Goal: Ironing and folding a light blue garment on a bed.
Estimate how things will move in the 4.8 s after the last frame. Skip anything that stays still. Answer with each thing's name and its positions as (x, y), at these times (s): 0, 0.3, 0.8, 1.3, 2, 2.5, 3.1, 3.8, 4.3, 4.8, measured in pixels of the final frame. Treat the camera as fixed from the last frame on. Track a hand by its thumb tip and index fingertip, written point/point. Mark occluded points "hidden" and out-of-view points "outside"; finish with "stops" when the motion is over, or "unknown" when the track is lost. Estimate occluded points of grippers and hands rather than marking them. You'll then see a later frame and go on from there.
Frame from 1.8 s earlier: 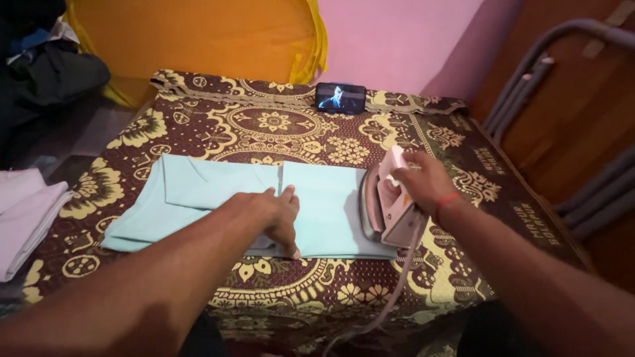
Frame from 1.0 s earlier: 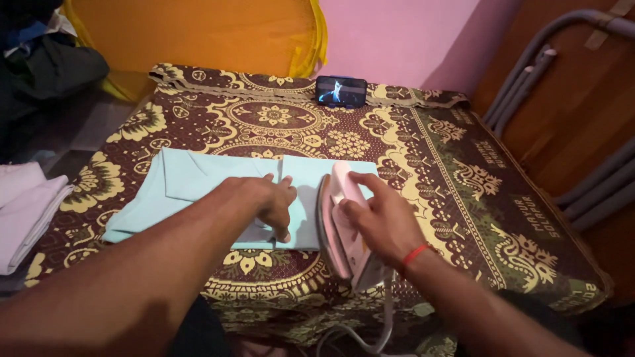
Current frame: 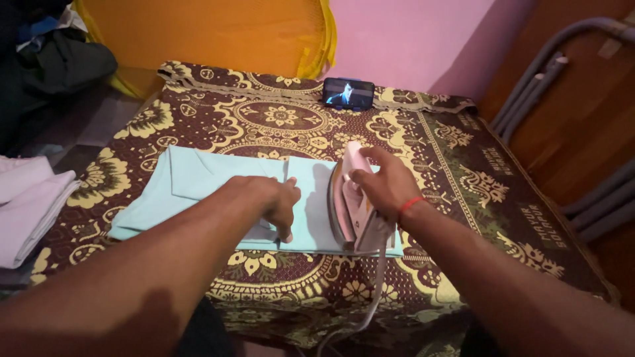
pink and white electric iron: (355, 200) (324, 198) (319, 183) (323, 182) (317, 221) (319, 231) (346, 235) (478, 205) (493, 194) (493, 194)
left hand: (287, 242)/(293, 197) (283, 233)/(280, 208) (276, 234)/(272, 212) (279, 234)/(270, 216) (278, 239)/(271, 215) (271, 190)/(272, 185) (278, 193)/(277, 190) (281, 207)/(281, 199) (275, 203)/(272, 204) (285, 194)/(280, 200)
right hand: (356, 175)/(363, 151) (323, 173)/(325, 150) (315, 154)/(317, 137) (319, 154)/(318, 136) (319, 195)/(329, 166) (318, 207)/(333, 176) (353, 207)/(366, 180) (477, 181)/(484, 188) (427, 178)/(426, 178) (386, 202)/(392, 213)

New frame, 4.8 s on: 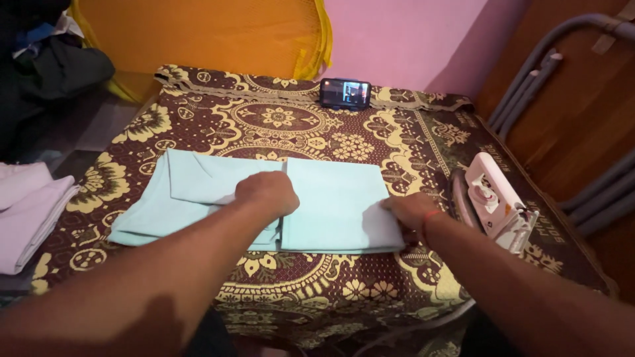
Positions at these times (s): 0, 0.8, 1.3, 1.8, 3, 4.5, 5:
light blue garment: (260, 203) (322, 212) (302, 214) (266, 208) (265, 205) (350, 214) (351, 211)
left hand: (282, 199)/(277, 205) (327, 221)/(326, 220) (339, 221)/(334, 213) (222, 234)/(269, 212) (260, 227)/(269, 231) (306, 220)/(298, 231) (313, 225)/(289, 231)
right hand: (383, 204)/(389, 214) (441, 183)/(435, 193) (364, 141)/(359, 150) (238, 159)/(250, 177) (285, 160)/(300, 163) (403, 210)/(413, 215) (401, 206)/(419, 214)

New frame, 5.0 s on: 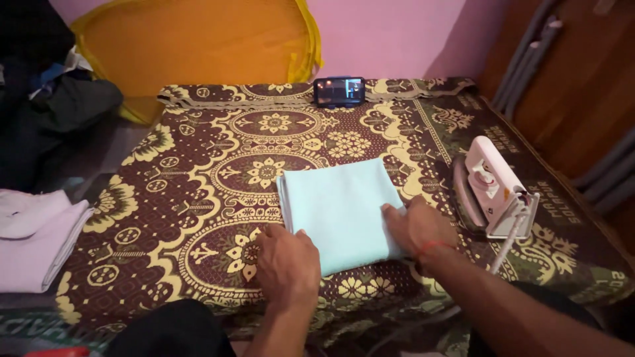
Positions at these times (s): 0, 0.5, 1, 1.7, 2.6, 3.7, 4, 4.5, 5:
pink and white electric iron: (489, 188) (489, 188) (489, 188) (489, 188) (489, 188) (443, 183) (351, 206) (341, 187) (336, 189)
light blue garment: (340, 213) (345, 219) (340, 237) stops
left hand: (300, 231)/(280, 238) (294, 233)/(276, 229) (346, 219)/(336, 186) (345, 210)/(331, 193) (351, 242)/(338, 212) (295, 245)/(283, 244) (288, 244)/(280, 243) (388, 303)/(362, 249) (392, 319)/(363, 250)
right hand: (389, 205)/(410, 210) (391, 213)/(403, 228) (360, 196)/(363, 179) (353, 203)/(356, 188) (353, 232)/(353, 209) (450, 166)/(451, 167) (371, 182)/(354, 172) (362, 171)/(348, 153) (356, 172)/(340, 155)

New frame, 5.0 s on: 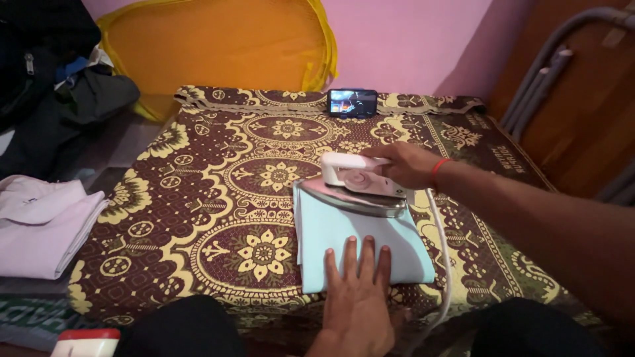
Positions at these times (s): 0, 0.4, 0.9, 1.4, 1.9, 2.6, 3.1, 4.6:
pink and white electric iron: (357, 185) (356, 183) (355, 179) (357, 181) (362, 183) (361, 199) (373, 200) (353, 184)
left hand: (407, 312)/(381, 244) (410, 316)/(381, 243) (412, 324)/(382, 242) (411, 324)/(381, 240) (386, 326)/(379, 241) (390, 329)/(378, 243) (387, 331)/(380, 243) (390, 325)/(380, 244)
right hand: (376, 171)/(361, 155) (374, 169)/(361, 152) (372, 165)/(360, 150) (373, 167)/(359, 152) (379, 168)/(366, 152) (377, 181)/(359, 167) (391, 184)/(372, 170) (347, 169)/(342, 157)

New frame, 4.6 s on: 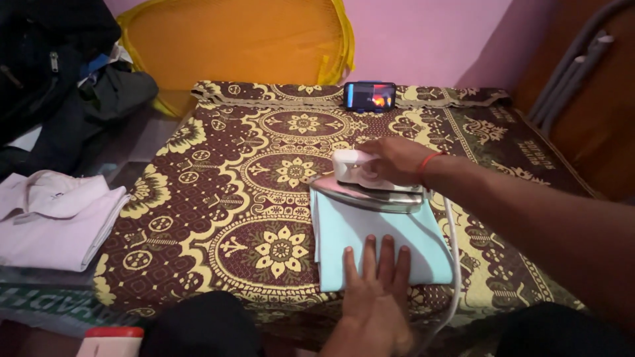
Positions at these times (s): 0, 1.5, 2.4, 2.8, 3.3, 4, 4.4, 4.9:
pink and white electric iron: (371, 183) (383, 183) (389, 182) (372, 185) (393, 188) (388, 187) (377, 188) (371, 197)
left hand: (409, 331)/(398, 246) (401, 326)/(400, 245) (400, 326)/(401, 246) (402, 320)/(397, 246) (403, 335)/(399, 243) (402, 342)/(397, 245) (401, 333)/(401, 246) (400, 328)/(397, 247)
right hand: (365, 168)/(359, 155) (376, 166)/(374, 158) (384, 166)/(381, 153) (367, 167)/(364, 160) (393, 171)/(387, 165) (386, 170)/(380, 163) (374, 170)/(366, 162) (368, 178)/(357, 168)

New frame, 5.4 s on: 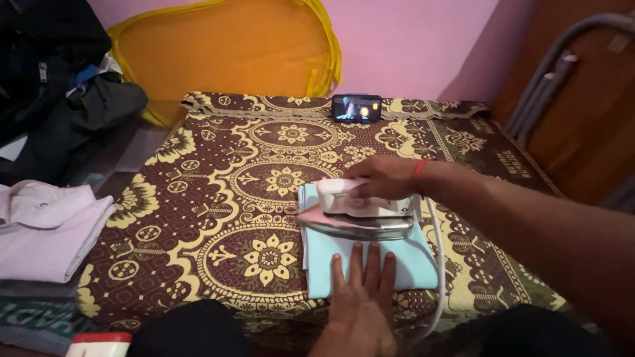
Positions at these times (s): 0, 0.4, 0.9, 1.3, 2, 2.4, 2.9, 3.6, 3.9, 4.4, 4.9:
pink and white electric iron: (358, 210) (368, 208) (382, 206) (385, 209) (376, 233) (384, 236) (392, 257) (394, 261) (398, 263) (396, 258) (397, 264)
left hand: (387, 336)/(384, 250) (389, 336)/(385, 250) (413, 328)/(408, 254) (434, 319)/(423, 275) (343, 275)/(341, 285) (361, 271)/(359, 277) (351, 280)/(354, 290) (322, 286)/(325, 287) (322, 286)/(325, 287) (289, 254)/(296, 279) (287, 258)/(294, 279)
right hand: (354, 193)/(343, 186) (365, 192)/(353, 184) (379, 189)/(366, 179) (383, 194)/(368, 185) (373, 216)/(360, 206) (384, 217)/(371, 208) (391, 237)/(374, 224) (389, 240)/(373, 222) (391, 242)/(381, 226) (386, 244)/(374, 228) (390, 255)/(380, 232)

